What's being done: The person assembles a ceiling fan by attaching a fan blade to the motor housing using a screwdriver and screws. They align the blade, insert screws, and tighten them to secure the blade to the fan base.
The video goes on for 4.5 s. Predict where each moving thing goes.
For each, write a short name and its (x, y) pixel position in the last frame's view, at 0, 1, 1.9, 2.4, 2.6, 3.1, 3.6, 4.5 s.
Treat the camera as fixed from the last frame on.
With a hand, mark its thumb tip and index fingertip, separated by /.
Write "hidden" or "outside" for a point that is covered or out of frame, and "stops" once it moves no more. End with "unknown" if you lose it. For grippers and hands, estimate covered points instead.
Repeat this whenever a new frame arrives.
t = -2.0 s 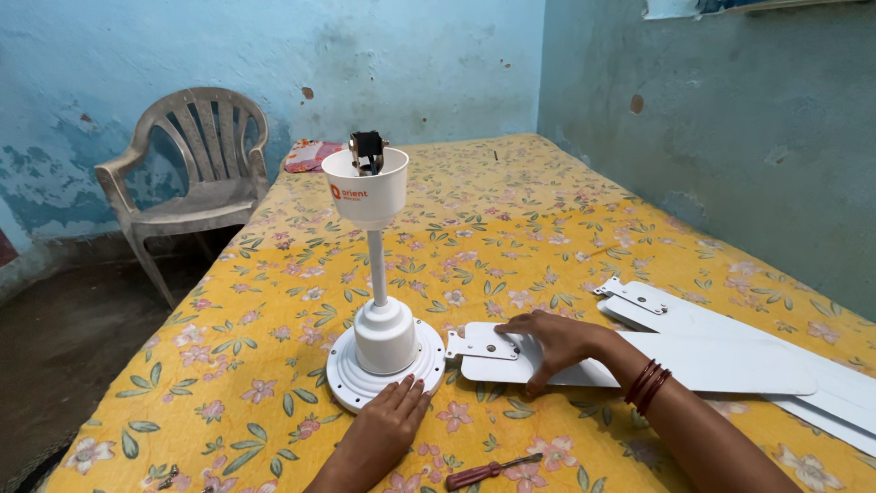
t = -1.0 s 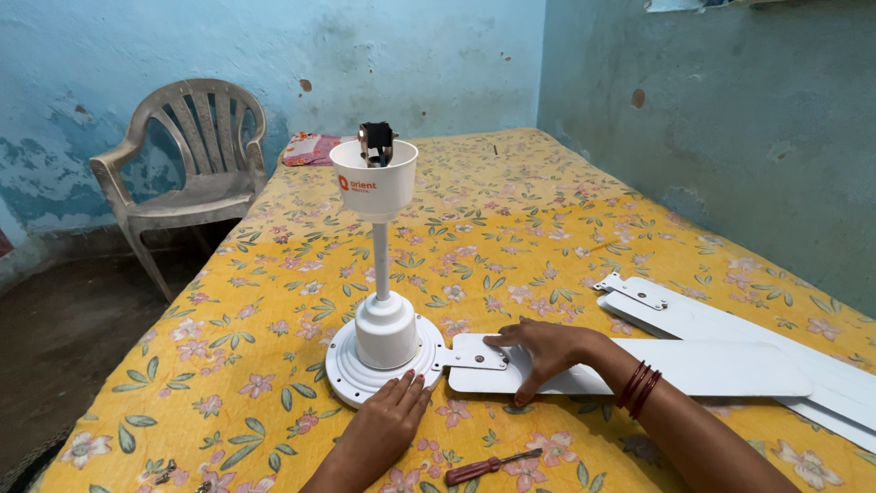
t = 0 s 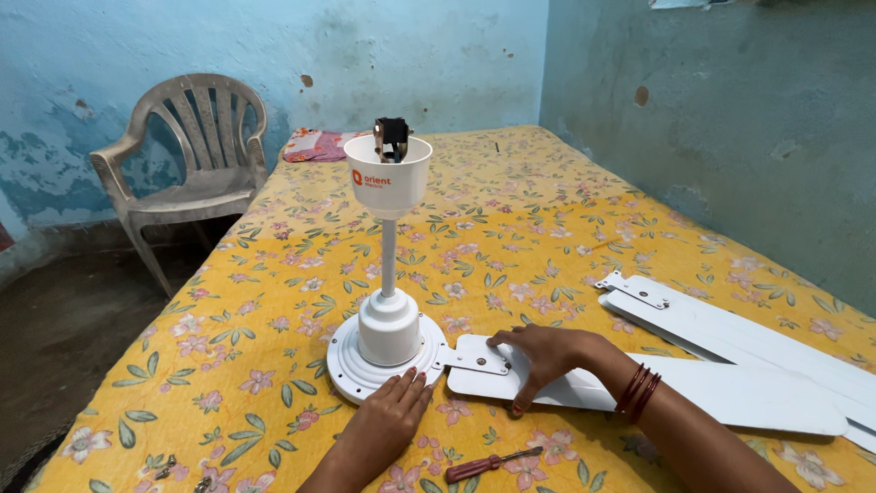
white fan blade: (635, 383) (635, 383) (620, 360) stops
left hand: (409, 412)/(425, 385) (405, 408)/(425, 383) (407, 410)/(425, 385) (409, 411)/(425, 381) (415, 413)/(430, 391) (422, 426)/(429, 388) (420, 419)/(426, 395) (431, 404)/(437, 379)
right hand: (523, 415)/(492, 344) (523, 414)/(491, 341) (528, 400)/(488, 332) (471, 400)/(442, 330) (390, 433)/(361, 402) (241, 485)/(210, 487) outside/(201, 491) (467, 339)/(457, 333)

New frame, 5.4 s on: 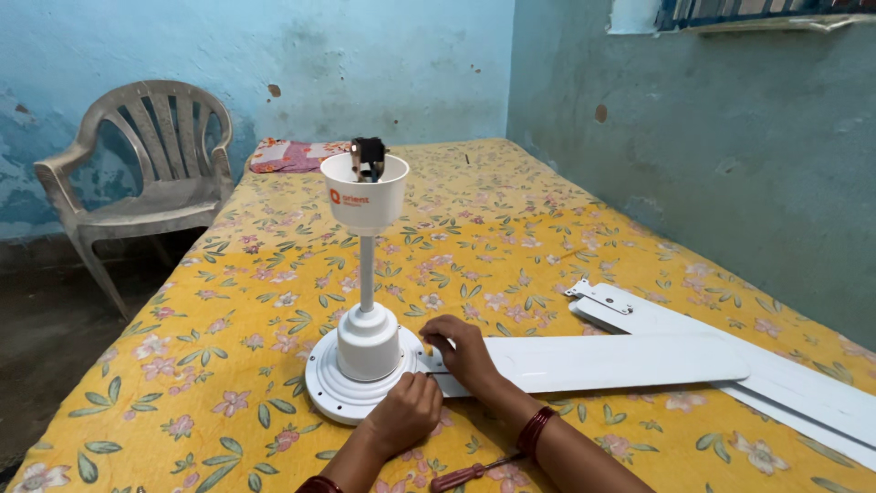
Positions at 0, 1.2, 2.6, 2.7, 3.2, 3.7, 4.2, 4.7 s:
left hand: (436, 412)/(422, 399) (425, 403)/(428, 386) (431, 406)/(436, 378) (431, 405)/(437, 377) (430, 400)/(437, 375) (438, 397)/(443, 376) (433, 398)/(440, 375) (430, 395)/(433, 377)

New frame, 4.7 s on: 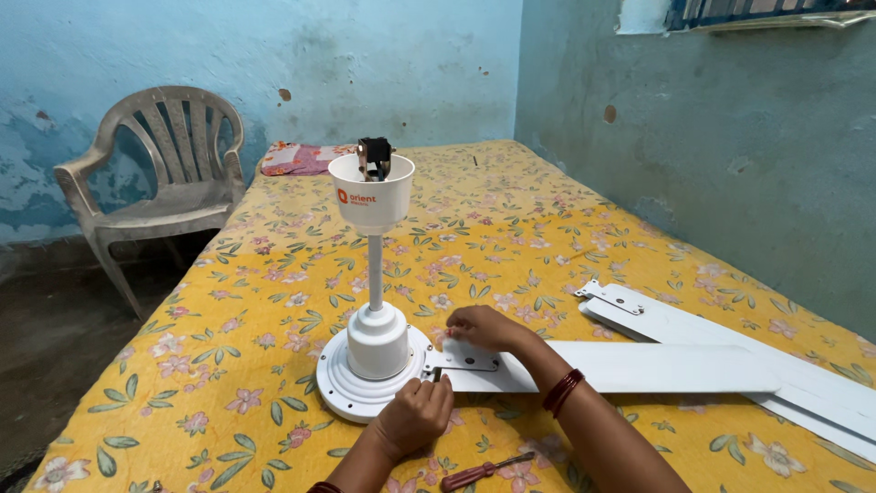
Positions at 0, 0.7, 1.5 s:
left hand: (439, 397)/(442, 379) (454, 386)/(455, 371) (457, 387)/(457, 374)
right hand: (448, 332)/(449, 328) (464, 323)/(468, 329) (446, 326)/(449, 324)

